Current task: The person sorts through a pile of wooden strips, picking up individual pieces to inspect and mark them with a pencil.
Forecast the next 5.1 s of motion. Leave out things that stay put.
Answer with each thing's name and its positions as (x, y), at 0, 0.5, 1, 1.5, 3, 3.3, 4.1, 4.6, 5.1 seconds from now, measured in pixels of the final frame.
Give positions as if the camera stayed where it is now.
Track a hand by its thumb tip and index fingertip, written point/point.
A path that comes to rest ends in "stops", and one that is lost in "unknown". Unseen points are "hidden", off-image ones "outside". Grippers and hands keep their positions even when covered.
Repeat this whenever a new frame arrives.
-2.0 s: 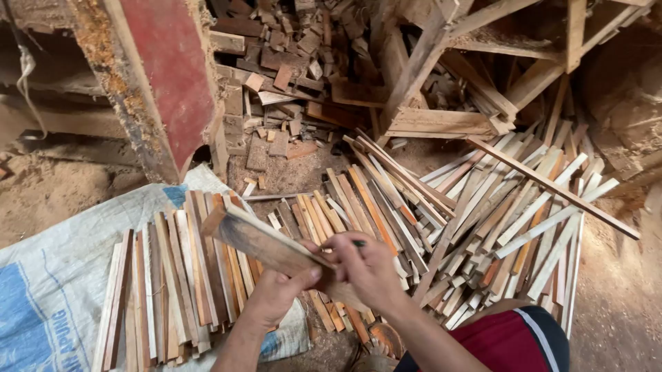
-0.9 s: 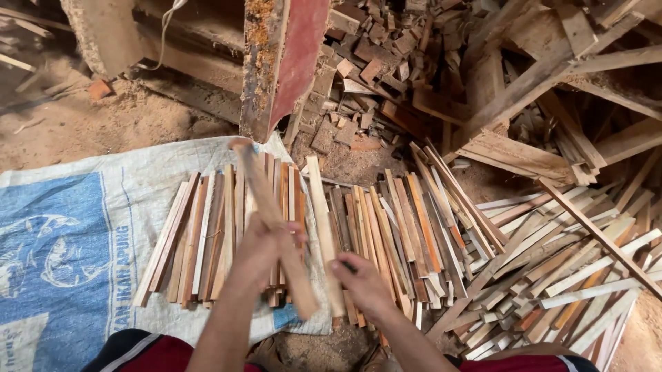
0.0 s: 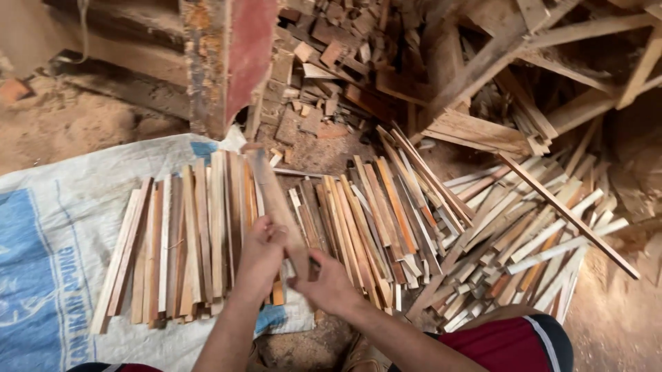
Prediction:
wooden template board with end block: (277, 212) (339, 233) (338, 231) (330, 231) (309, 239) (309, 238) (320, 251) (314, 248) (308, 232)
dark green pencil: (349, 262) (357, 262) (357, 258) (347, 259) (376, 255) (378, 256) (357, 236) (362, 240) (416, 256)
left hand: (282, 229)/(280, 217) (324, 245)/(322, 233) (327, 249)/(325, 240) (327, 250)/(326, 240) (347, 258)/(346, 236) (344, 258)/(344, 234) (366, 283)/(361, 281) (356, 278)/(357, 265) (334, 246)/(336, 217)
right hand: (287, 290)/(298, 256) (348, 270)/(356, 259) (362, 267)/(360, 249) (349, 262)/(350, 260) (357, 284)/(363, 255) (358, 285)/(363, 258) (354, 240)/(338, 226) (355, 239)/(338, 236) (408, 251)/(393, 251)

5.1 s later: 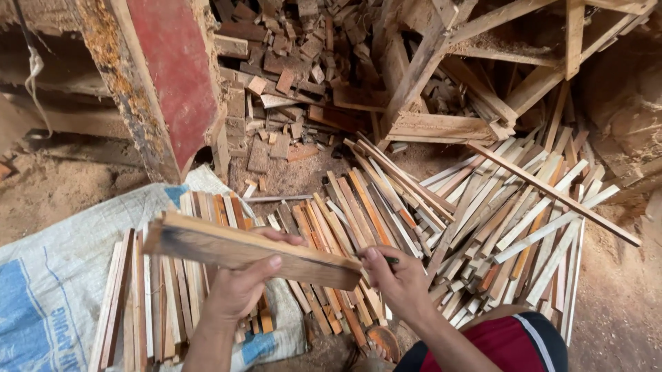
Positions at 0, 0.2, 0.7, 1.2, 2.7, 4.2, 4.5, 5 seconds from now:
wooden template board with end block: (253, 255) (270, 256) (260, 258) (247, 270) (302, 235) (341, 219) (328, 220) (323, 210)
dark green pencil: (379, 258) (341, 254) (358, 266) (331, 269) hidden (365, 255) (358, 255) (349, 256)
light orange wooden strip: (259, 239) (276, 241) (265, 242) (292, 240) (183, 260) stops
yellow wooden strip: hidden hidden hidden hidden hidden (302, 227) (279, 222) (259, 237)
left hand: (283, 264)/(280, 235) (315, 277)/(316, 250) (288, 267)/(289, 240) (262, 262)/(249, 240) (284, 239)/(285, 235) (325, 242)/(323, 237) (308, 247)/(308, 225) (287, 250)/(287, 238)
right hand: (369, 255)/(357, 258) (323, 252)/(303, 246) (351, 263)/(344, 276) (312, 275)/(310, 275) (316, 279)/(330, 255) (345, 257)/(358, 244) (337, 269)/(347, 244) (336, 267)/(352, 238)

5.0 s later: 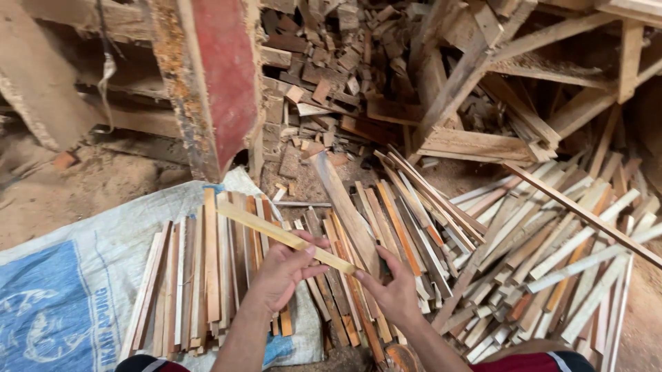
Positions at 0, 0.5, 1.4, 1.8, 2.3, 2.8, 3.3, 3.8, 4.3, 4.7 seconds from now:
wooden template board with end block: (350, 217) (295, 252) (316, 263) (300, 257) (282, 253) (302, 257) (281, 275) (317, 279) (312, 280) (290, 269)
dark green pencil: (372, 265) (362, 266) (354, 250) (364, 266) (377, 264) (374, 277) (340, 275) (334, 289) (364, 277) (334, 284)
yellow wooden strip: (287, 238) (299, 238) (322, 242) (305, 240) (289, 236) (310, 245) (298, 270) (334, 290) (329, 285) (303, 267)
left hand: (313, 252)/(313, 241) (333, 271)/(333, 250) (374, 301)/(371, 280) (346, 286)/(350, 258) (318, 264)/(318, 241) (325, 276)/(332, 235) (298, 266)/(303, 250) (336, 273)/(336, 286) (328, 269)/(332, 274) (304, 258)/(302, 263)
right hand: (359, 274)/(377, 247) (345, 297)/(351, 267) (354, 252)/(336, 240) (355, 266)/(347, 275) (368, 261)/(355, 267) (356, 283)/(350, 259) (356, 259)/(352, 271) (348, 270)/(339, 272) (344, 278)/(336, 275) (314, 294)/(313, 291)

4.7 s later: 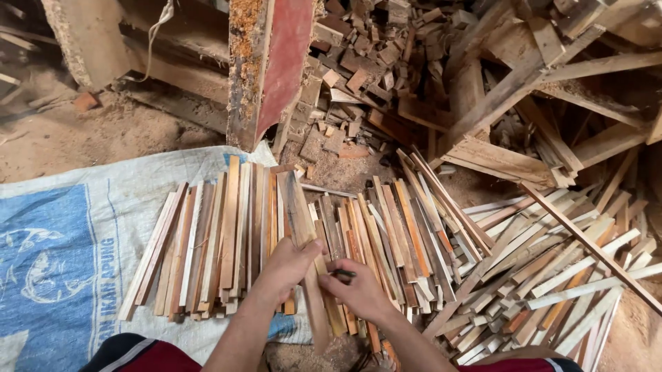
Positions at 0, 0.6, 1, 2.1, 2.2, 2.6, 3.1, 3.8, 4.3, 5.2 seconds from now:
wooden template board with end block: (303, 253) (243, 255) (271, 252) (379, 226) (379, 224) (388, 218) (374, 213) (353, 228) (320, 249) (335, 266)
dark green pencil: (343, 274) hidden hidden (394, 268) (393, 267) (401, 262) (396, 256) (399, 290) (390, 288) (377, 255)
yellow wooden strip: (319, 253) (251, 225) (252, 233) stops
gray-brown wooden strip with pale edge: hidden hidden (330, 247) (330, 244) (329, 243) (325, 238) (340, 203) (329, 232) (331, 234) (342, 238)
left hand: (319, 244)/(315, 249) (251, 236)/(252, 240) (275, 221)/(281, 235) (336, 271)/(332, 279) (337, 274)/(328, 275) (320, 249)/(323, 244) (360, 239)/(359, 226) (367, 268)/(372, 252) (371, 280)/(365, 256) (385, 286)/(381, 272)
right hand: (323, 281)/(321, 278) (262, 246)/(252, 240) (292, 277)/(291, 273) (377, 268)/(390, 254) (377, 267)/(390, 253) (385, 262)/(396, 247) (377, 259)/(384, 241) (375, 292)/(391, 256) (369, 301)/(377, 270) (366, 251)/(345, 240)

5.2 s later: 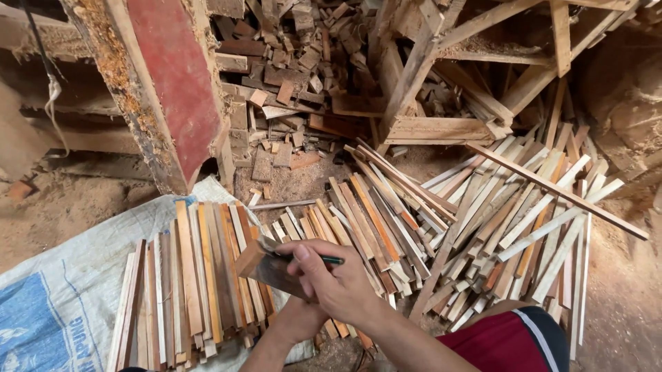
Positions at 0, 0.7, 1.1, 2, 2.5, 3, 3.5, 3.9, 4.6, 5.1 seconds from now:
wooden template board with end block: (284, 277) (273, 272) (255, 262) (258, 275) (165, 290) (199, 274) (329, 230) (336, 245) (326, 226) (291, 260)
dark green pencil: (312, 257) (321, 258) (388, 267) (329, 283) (239, 283) (303, 269) (359, 257) (365, 257) (376, 258) (364, 280)
gray-brown wooden strip with pale edge: (279, 249) (276, 250) (262, 244) (275, 263) (221, 264) (201, 262) stops
pinkish wooden strip: hidden hidden hidden hidden hidden hidden (330, 261) (330, 261) (319, 251) (295, 246)
left hand: (338, 284)/(332, 272) (328, 288)/(325, 271) (295, 271)/(287, 250) (270, 274)/(267, 231) (171, 275)/(168, 278) (199, 252)/(203, 261) (315, 246)/(305, 243) (321, 255)/(315, 253) (321, 251)/(323, 242) (330, 278)/(326, 252)
right hand: (299, 257)/(280, 251) (301, 253)/(284, 263) (377, 259)/(363, 270) (308, 291)/(307, 296) (219, 284)/(233, 283) (228, 284)/(232, 283) (340, 271)/(353, 256) (351, 278)/(360, 260) (357, 279)/(356, 253) (350, 301)/(351, 266)

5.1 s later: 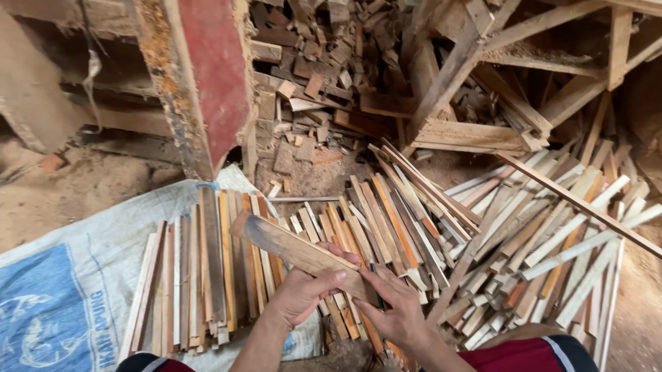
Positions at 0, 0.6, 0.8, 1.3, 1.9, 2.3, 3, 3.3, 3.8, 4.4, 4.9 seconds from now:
wooden template board with end block: (303, 257) (298, 261) (301, 260) (303, 267) (284, 257) (283, 253) (288, 261) (295, 268) (223, 277) (210, 276) (280, 236)
dark green pencil: (375, 284) (373, 280) (382, 285) (338, 256) (359, 264) (397, 259) (382, 261) (366, 288) (311, 282) (255, 278) hidden
pinkish wooden strip: (307, 244) (302, 245) (304, 245) (304, 246) (290, 243) (289, 239) (292, 246) (302, 254) (284, 259) (226, 247) (213, 244)
left hand: (341, 280)/(339, 253) (330, 277)/(329, 252) (331, 275)/(328, 251) (348, 289)/(354, 271) (334, 278)/(335, 262) (318, 264)/(316, 243) (321, 276)/(323, 250) (313, 285)/(313, 247) (235, 263)/(222, 249) (210, 258)/(208, 257) (284, 240)/(281, 226)
right hand: (359, 304)/(363, 270) (356, 302)/(360, 273) (357, 302)/(372, 257) (324, 262)/(311, 250) (344, 266)/(330, 259) (390, 257)/(375, 247) (369, 263)/(356, 257) (348, 294)/(343, 290) (297, 284)/(293, 284) (241, 278)/(243, 276) (305, 302)/(315, 272)

